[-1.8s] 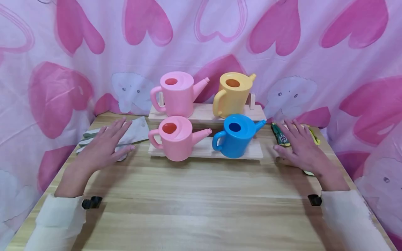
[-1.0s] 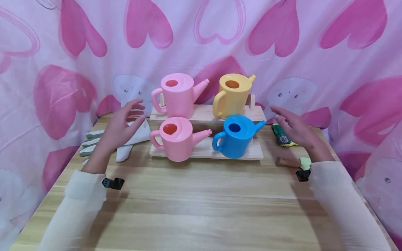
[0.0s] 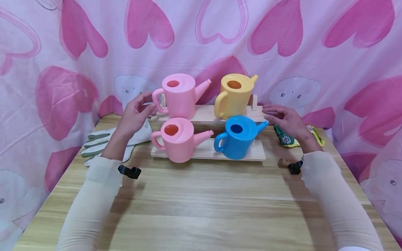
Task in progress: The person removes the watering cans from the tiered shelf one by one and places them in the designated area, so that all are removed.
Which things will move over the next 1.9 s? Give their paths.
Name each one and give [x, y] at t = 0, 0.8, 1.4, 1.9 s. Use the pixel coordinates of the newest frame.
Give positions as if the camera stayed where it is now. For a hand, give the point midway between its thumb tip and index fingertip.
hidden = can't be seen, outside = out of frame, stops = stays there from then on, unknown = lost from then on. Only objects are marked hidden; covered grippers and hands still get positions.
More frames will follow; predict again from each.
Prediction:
light pink watering can: [180, 96] [180, 97] [175, 87] [171, 77]
left hand: [156, 97] [159, 99] [154, 91] [144, 87]

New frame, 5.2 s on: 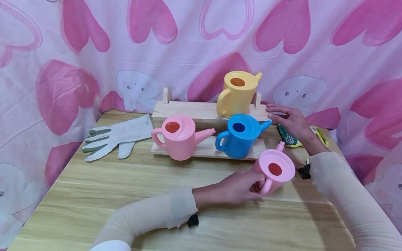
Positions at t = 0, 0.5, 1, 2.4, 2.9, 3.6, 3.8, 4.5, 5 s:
left hand: [265, 198] [273, 202] [269, 198] [226, 93] [226, 96] [226, 99] [225, 98] [222, 93] [217, 95]

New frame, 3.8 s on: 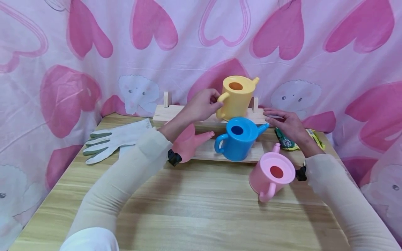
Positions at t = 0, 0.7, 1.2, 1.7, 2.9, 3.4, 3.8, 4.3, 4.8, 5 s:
yellow watering can: [237, 97] [233, 90] [234, 90] [227, 104] [227, 168] [227, 176] stops
left hand: [224, 102] [220, 96] [216, 98] [205, 115] [203, 180] [207, 189] [210, 190] [211, 191] [210, 189] [204, 182]

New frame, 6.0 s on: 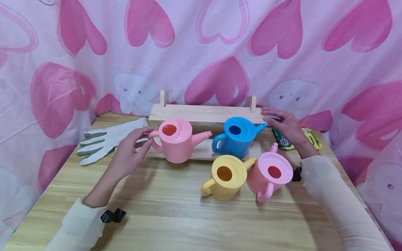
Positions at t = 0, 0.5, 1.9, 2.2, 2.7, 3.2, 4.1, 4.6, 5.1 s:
salmon pink watering can: [177, 140] [177, 140] [172, 146] [172, 153] [178, 165] [181, 166] [183, 169] stops
left hand: [152, 135] [156, 135] [147, 149] [147, 155] [154, 169] [158, 173] [162, 177] [161, 176] [160, 158]

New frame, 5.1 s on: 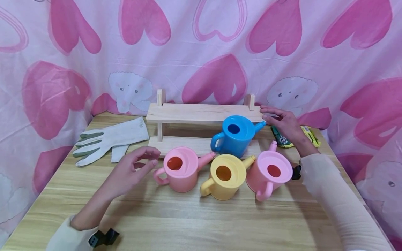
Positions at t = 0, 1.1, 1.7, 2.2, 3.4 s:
left hand: [158, 159] [202, 135] [218, 140] [219, 143] [217, 131]

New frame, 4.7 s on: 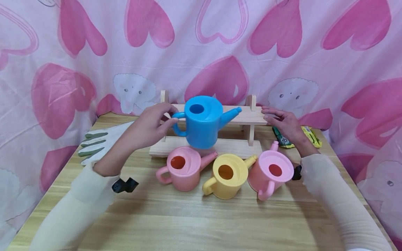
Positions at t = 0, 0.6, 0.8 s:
blue watering can: [203, 122] [170, 124] [161, 124]
left hand: [177, 120] [143, 124] [132, 125]

